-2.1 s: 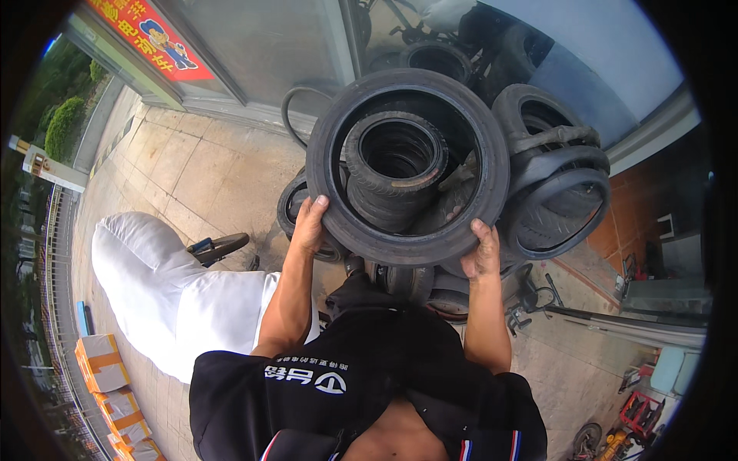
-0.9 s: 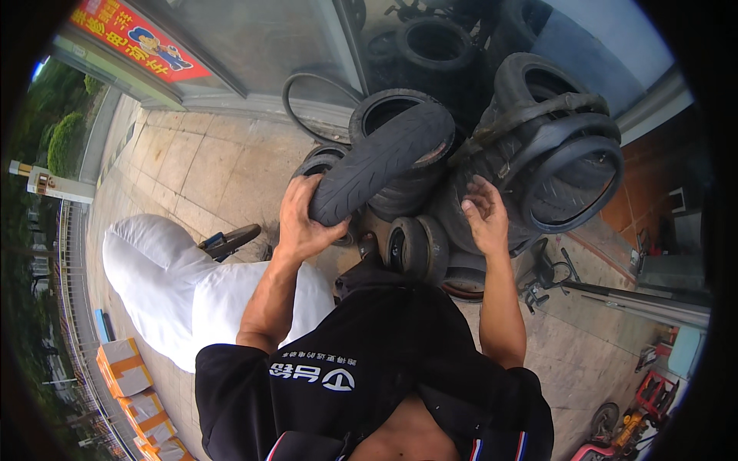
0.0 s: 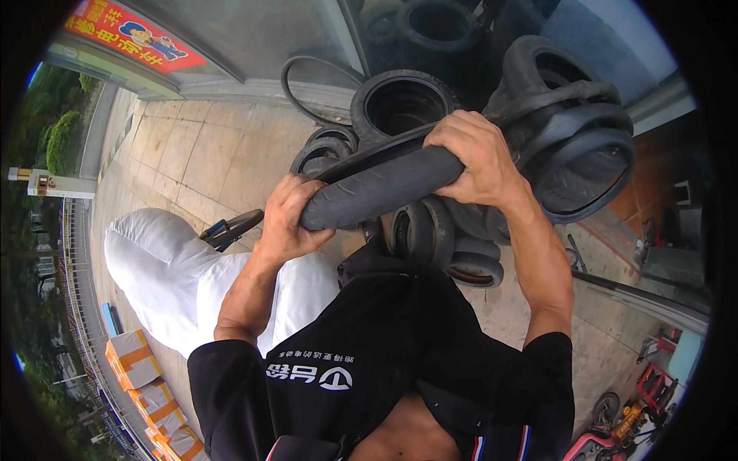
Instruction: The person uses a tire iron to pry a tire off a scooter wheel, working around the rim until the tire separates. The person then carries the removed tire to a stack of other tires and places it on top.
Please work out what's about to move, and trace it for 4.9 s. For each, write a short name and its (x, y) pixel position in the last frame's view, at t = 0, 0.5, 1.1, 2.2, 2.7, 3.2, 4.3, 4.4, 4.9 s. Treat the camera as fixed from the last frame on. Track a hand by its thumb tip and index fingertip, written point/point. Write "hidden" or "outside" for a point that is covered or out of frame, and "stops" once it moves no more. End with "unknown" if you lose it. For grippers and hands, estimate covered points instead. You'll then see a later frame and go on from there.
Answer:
black scooter tire with smooth worn tread: (383, 184) (372, 170) (389, 162) (387, 165) (399, 172) (395, 176) (399, 179) (397, 181) (393, 176)
left hand: (326, 221)/(324, 187) (333, 210)/(319, 149) (341, 193)/(329, 147) (372, 191)/(373, 138) (343, 202)/(330, 152) (332, 202)/(321, 153) (339, 208)/(332, 156) (337, 209)/(329, 156) (345, 206)/(337, 141)
right hand: (436, 178)/(436, 148) (415, 169)/(412, 133) (447, 190)/(446, 125) (406, 187)/(404, 138) (466, 203)/(470, 145) (455, 200)/(465, 159) (455, 207)/(464, 157) (454, 206)/(463, 162) (440, 195)/(448, 158)

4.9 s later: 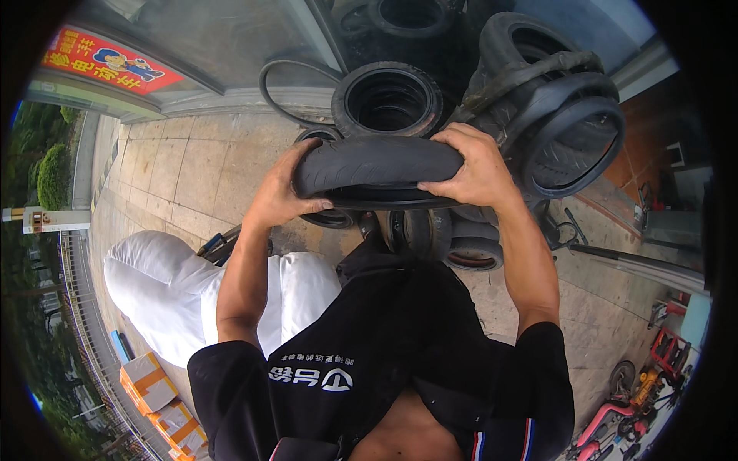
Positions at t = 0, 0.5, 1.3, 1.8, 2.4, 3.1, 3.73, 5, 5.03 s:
black scooter tire with smooth worn tread: (378, 171) (370, 149) (381, 147) (383, 148) (383, 146) (368, 158) (389, 97) (396, 95) (396, 95)
left hand: (334, 206)/(318, 141) (302, 156)/(292, 127) (280, 150)/(299, 152) (284, 152)/(302, 153) (285, 154)/(302, 152) (295, 168)/(311, 169) (352, 126)/(340, 137) (335, 233)/(339, 239) (334, 233)/(338, 239)
right hand: (428, 184)/(433, 145) (490, 125)/(492, 87) (487, 114)/(469, 111) (490, 117)/(470, 113) (486, 114)/(469, 113) (445, 120)/(445, 123) (462, 255)/(463, 255) (430, 247)/(434, 250) (429, 247)/(433, 250)

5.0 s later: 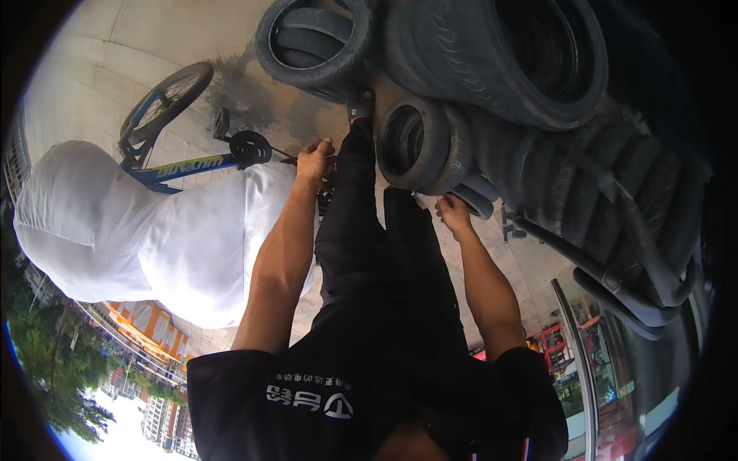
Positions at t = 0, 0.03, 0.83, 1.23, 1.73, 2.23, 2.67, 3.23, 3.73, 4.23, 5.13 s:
dusty black tire with patterned tread: (314, 37) (314, 37) (314, 37) (314, 37) (302, 30) (298, 26) (299, 27) (255, 39) (242, 38) outside outside
scooter tire with faded gray sidewall: (317, 22) (317, 22) (317, 22) (317, 22) (317, 22) (317, 22) (317, 22) (331, 25) (329, 41) (348, 50) (351, 52)
left hand: (329, 139)/(329, 142) (327, 137)/(328, 141) (326, 133)/(326, 137) (319, 93)/(327, 104) (322, 75)/(330, 79) (319, 67)/(320, 71) (316, 71)/(318, 75) (254, 99)/(268, 92) (247, 71)/(259, 77) outside/(296, 7) outside/(327, 7)
right hand: (436, 197)/(437, 197) (435, 195)/(436, 196) (440, 184)/(439, 188) (435, 200)/(434, 203) (424, 198)/(422, 201) (416, 189)/(415, 192) (406, 171)/(406, 173) (342, 38)/(354, 15) (354, 65)/(366, 38) (358, 68)/(370, 42) (358, 71)/(368, 44)

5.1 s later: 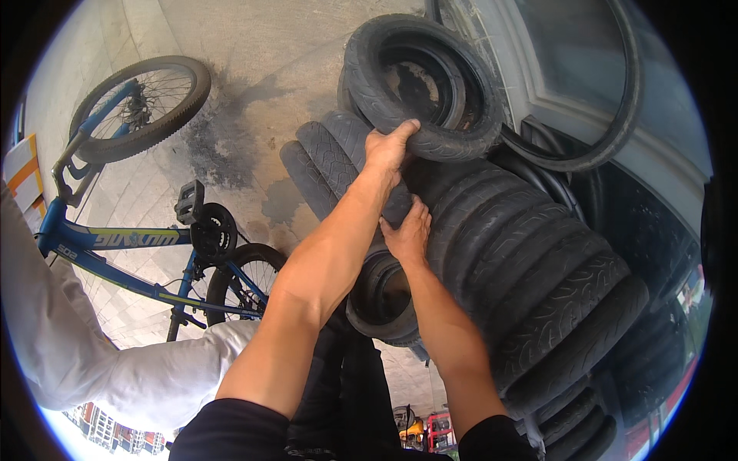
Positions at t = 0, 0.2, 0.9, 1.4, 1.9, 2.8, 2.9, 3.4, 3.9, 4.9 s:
dusty black tire with patterned tread: (423, 88) (420, 83) (424, 81) (420, 81) (409, 93) (402, 96) stops
scooter tire with faded gray sidewall: (390, 194) (386, 190) (327, 181) (324, 173) (324, 173) (339, 171) (346, 170) (362, 171) (415, 269) outside
left hand: (417, 119)/(403, 123) (400, 123)/(377, 125) (345, 199)/(291, 173) (346, 193)/(292, 171) unknown
right hand: (383, 221)/(414, 195) (380, 222)/(411, 197) (335, 246)/(355, 216) (409, 134)/(425, 101) (390, 163)/(399, 133) (351, 224)/(378, 179) (358, 219)/(389, 174) (382, 208)/(416, 178) (422, 352)/(481, 333) outside

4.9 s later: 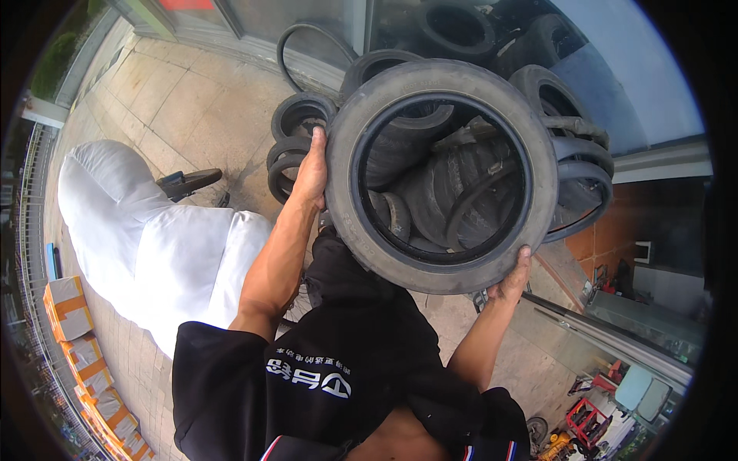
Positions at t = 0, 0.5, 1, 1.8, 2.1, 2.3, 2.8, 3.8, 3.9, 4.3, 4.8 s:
scooter tire with faded gray sidewall: (442, 176) (447, 162) (428, 163) (425, 186) (417, 188) (418, 183) (423, 181) (404, 180) (402, 177) (392, 171) (386, 181)
left hand: (313, 127)/(345, 134) (312, 99)/(336, 112) (298, 103)/(324, 119) (301, 123)/(333, 135) (295, 131)/(328, 143) (292, 134)/(325, 142) (289, 153)/(319, 149) (276, 180)/(305, 165) (268, 180)/(302, 164) (264, 167)/(292, 151) (285, 155)/(308, 149)
right hand: (525, 247)/(517, 233) (530, 240)/(522, 224) (519, 235)/(512, 221) (531, 247)/(513, 227) (523, 239)/(505, 222) (520, 238)/(503, 220) (534, 231)/(511, 215) (502, 204)/(504, 190) (495, 215)/(500, 191) (469, 240)/(489, 203) (440, 256)/(483, 219)

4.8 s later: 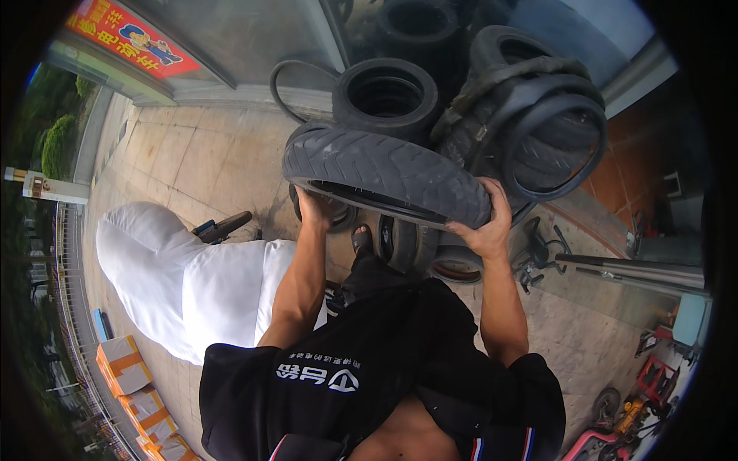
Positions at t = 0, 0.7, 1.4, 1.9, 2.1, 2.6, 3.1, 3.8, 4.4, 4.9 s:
scooter tire with faded gray sidewall: (386, 176) (422, 189) (401, 201) (403, 214) (407, 217) (407, 212) (415, 216) (420, 215) (397, 230) (405, 232)
left hand: (294, 178)/(315, 169) (353, 206)/(338, 165) (377, 223)/(361, 177) (385, 235)/(376, 189) (387, 237)/(379, 193) (366, 239)/(355, 172) (354, 240)/(347, 191) (361, 240)/(353, 192) (379, 244)/(379, 204) (386, 249)/(388, 205)
right hand: (443, 226)/(477, 181) (509, 219)/(514, 179) (427, 237)/(442, 166) (422, 239)/(433, 188) (425, 241)/(437, 195) (446, 240)/(460, 194) (468, 246)/(482, 200) (471, 246)/(485, 196) (412, 255)/(417, 201) (420, 257)/(428, 207)

